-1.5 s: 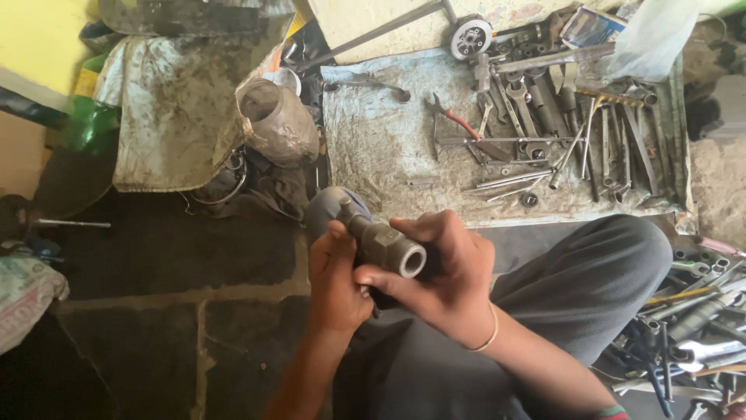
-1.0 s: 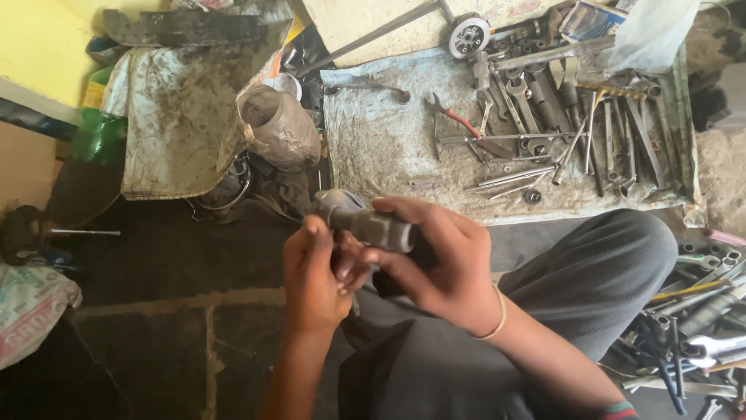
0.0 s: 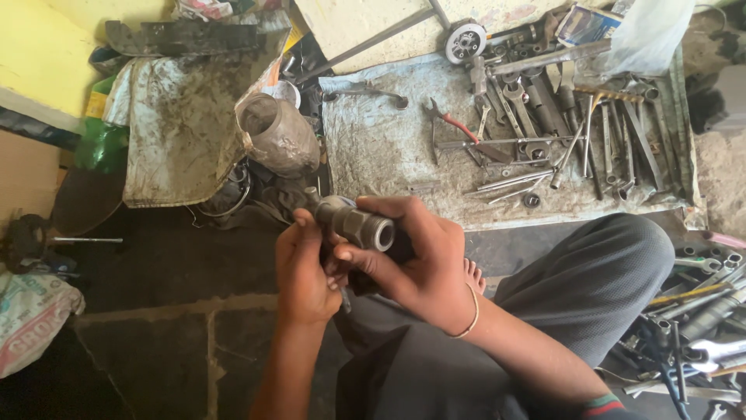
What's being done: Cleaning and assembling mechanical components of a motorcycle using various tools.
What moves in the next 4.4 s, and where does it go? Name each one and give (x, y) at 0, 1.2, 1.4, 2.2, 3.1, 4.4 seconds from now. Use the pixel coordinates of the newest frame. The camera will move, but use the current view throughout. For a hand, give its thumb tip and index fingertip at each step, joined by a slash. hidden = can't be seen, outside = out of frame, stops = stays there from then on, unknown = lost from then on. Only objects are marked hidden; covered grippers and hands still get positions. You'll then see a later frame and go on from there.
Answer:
threaded steel puller with cross handle: (356, 225) (348, 221) (348, 223) (355, 231) (396, 247) (400, 242)
dark cleaning rag: (390, 254) (390, 255) (386, 263) (409, 273) (456, 313) (445, 285)
left hand: (297, 213)/(330, 238) (291, 220)/(326, 244) (295, 224)/(322, 249) (333, 233)/(331, 238) (349, 234)/(378, 259) (353, 221)/(372, 252)
right hand: (339, 257)/(368, 205) (349, 251)/(366, 203) (351, 250)/(368, 203) (384, 218)/(382, 215) (456, 260)/(423, 233) (409, 271)/(430, 227)

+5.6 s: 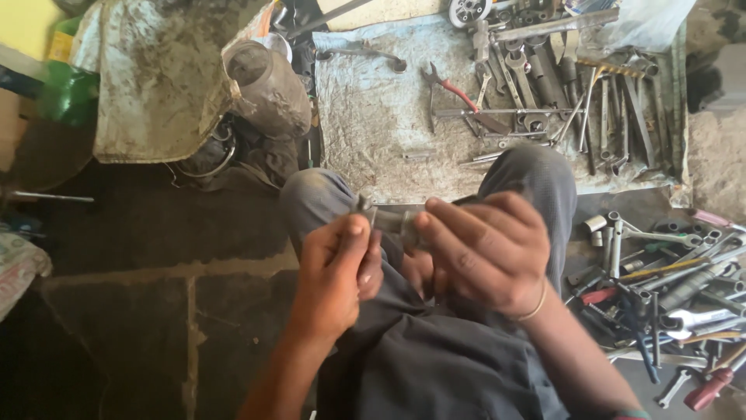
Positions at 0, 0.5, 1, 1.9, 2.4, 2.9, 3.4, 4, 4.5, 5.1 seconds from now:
threaded steel puller with cross handle: (395, 223) (416, 214) (434, 218) (536, 219) (691, 351) (500, 297) (483, 307) (429, 207) (674, 340) outside
dark cleaning rag: (464, 294) (458, 260) (479, 274) (494, 352) (579, 405) hidden hidden (591, 409) outside outside
left hand: (363, 222)/(372, 247) (373, 213)/(380, 244) (400, 228)/(396, 239) (508, 234)/(502, 247) (660, 355)/(672, 354) (499, 350)/(495, 329) (516, 319)/(511, 278) (456, 185)/(437, 193) (732, 373)/(718, 320) (534, 203)/(518, 143)
right hand: (421, 245)/(430, 203) (438, 242)/(453, 191) (467, 232)/(458, 202) (506, 301)/(482, 282) (648, 370)/(601, 346) (501, 311)/(504, 297) (465, 313)/(473, 297) (598, 384)/(568, 400) outside outside

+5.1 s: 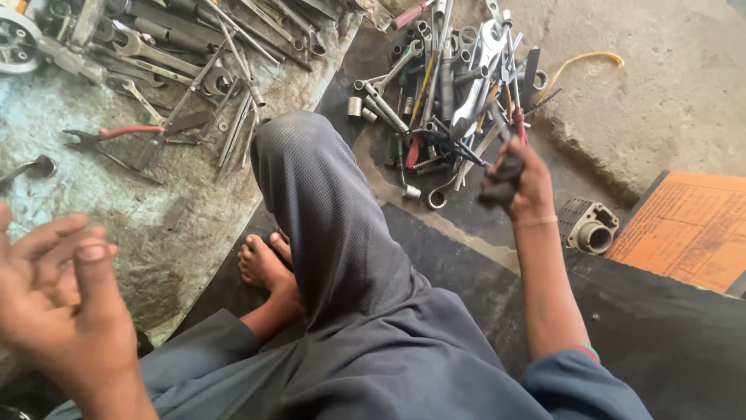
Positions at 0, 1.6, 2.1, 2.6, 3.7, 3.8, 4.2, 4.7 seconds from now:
dark cleaning rag: (502, 183) (248, 311) hidden hidden (49, 392) outside (245, 353) (192, 303)
red-handled pliers: (111, 140) (111, 140) (77, 153) (54, 185) (103, 260) (99, 250) (114, 272) (123, 283)
left hand: (111, 247)/(17, 221) (47, 178)/(40, 198) (97, 136)/(79, 165) outside/(30, 184) (47, 321)/(79, 287) (53, 314)/(93, 276) (48, 328)/(85, 288) (92, 322)/(87, 298)
right hand: (510, 142)/(506, 151) (248, 313)/(238, 287) unknown

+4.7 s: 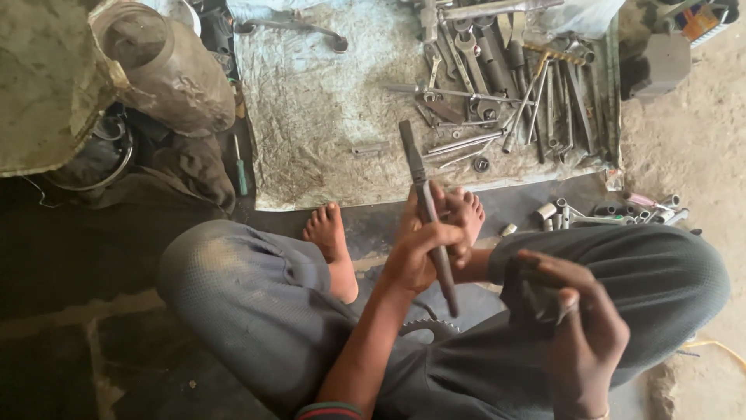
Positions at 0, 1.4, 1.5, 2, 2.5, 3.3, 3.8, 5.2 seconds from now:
dark cleaning rag: (539, 297) (613, 398) outside hidden hidden (565, 218) (524, 341) (668, 359)
red-handled pliers: (424, 201) (743, 350) outside (684, 322) hidden hidden hidden (698, 341)
short steel tube socket: (369, 148) hidden hidden hidden (410, 135) (425, 199) (442, 271) (703, 340)
left hand: (462, 227)/(442, 199) (713, 413)/(697, 281) outside/(719, 329) (525, 183)/(484, 120) (409, 131)/(403, 119) (496, 228)/(555, 171) (452, 247)/(479, 225) (658, 251)/(608, 189)
right hand: (565, 286)/(545, 266) (567, 400)/(607, 367) (615, 419)/(630, 405) (649, 306)/(646, 333) (593, 369)/(561, 367) (547, 240)/(571, 206) (537, 337)/(529, 326) (700, 342)/(695, 340)

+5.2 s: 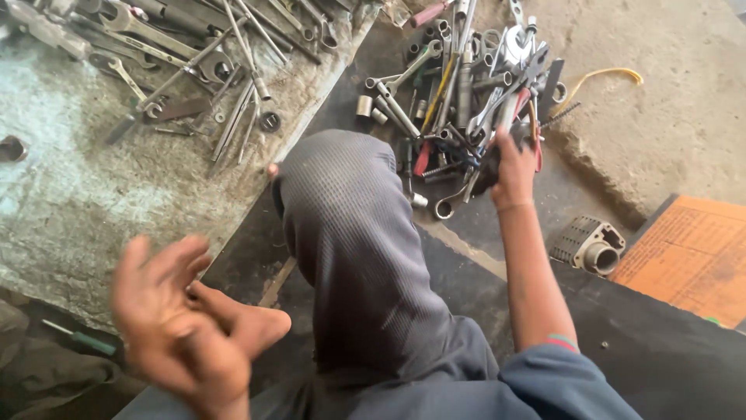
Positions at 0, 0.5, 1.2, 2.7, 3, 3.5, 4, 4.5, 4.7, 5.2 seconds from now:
dark cleaning rag: (494, 163) (526, 163) (334, 294) (204, 419) (233, 409) outside outside outside outside outside
steel T-handle socket wrench: (177, 75) (177, 75) (177, 75) (222, 117) (179, 242) outside outside outside (202, 359) (198, 396)
left hand: (193, 327)/(146, 250) (101, 270)/(66, 248) (142, 137)/(125, 130) (244, 393)/(259, 382) outside outside outside outside/(191, 409) (157, 398)/(193, 392) (197, 408)/(206, 405)
right hand: (500, 128)/(499, 127) (474, 152)/(473, 139) (333, 292)/(328, 283) (160, 378)/(188, 385) (179, 414)/(204, 394) outside unknown

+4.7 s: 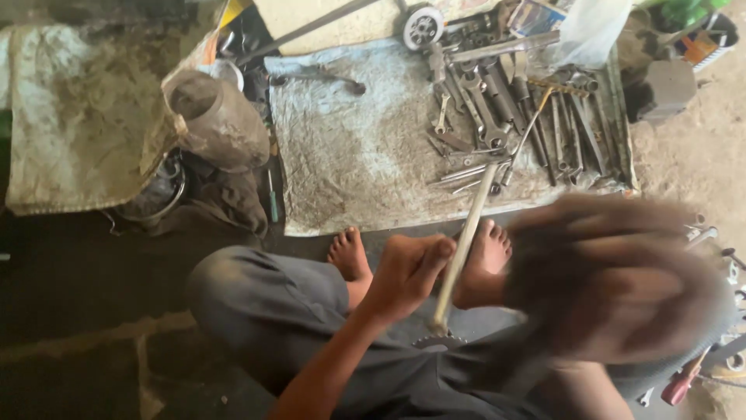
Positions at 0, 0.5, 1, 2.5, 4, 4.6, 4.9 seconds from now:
dark cleaning rag: (559, 257) (507, 237) (630, 350) (514, 311) (502, 290) (441, 377) (537, 402)
steel T-handle socket wrench: (449, 257) (461, 265) (570, 284) hidden outside stops
long steel rod: (460, 176) (460, 176) (460, 176) (460, 176) (475, 279) (371, 265) (453, 304)
left hand: (449, 246)/(441, 263) (448, 271)/(447, 275) (536, 273)/(516, 286) (477, 181)/(478, 176) (454, 303)/(449, 269) (302, 205)/(348, 212) (406, 205)/(450, 230)
right hand: (467, 279)/(483, 257) (451, 256)/(475, 223) (623, 350)/(602, 353) (500, 304)/(502, 308) (493, 271)/(498, 272) (418, 377)/(434, 373) (534, 370)/(523, 377)

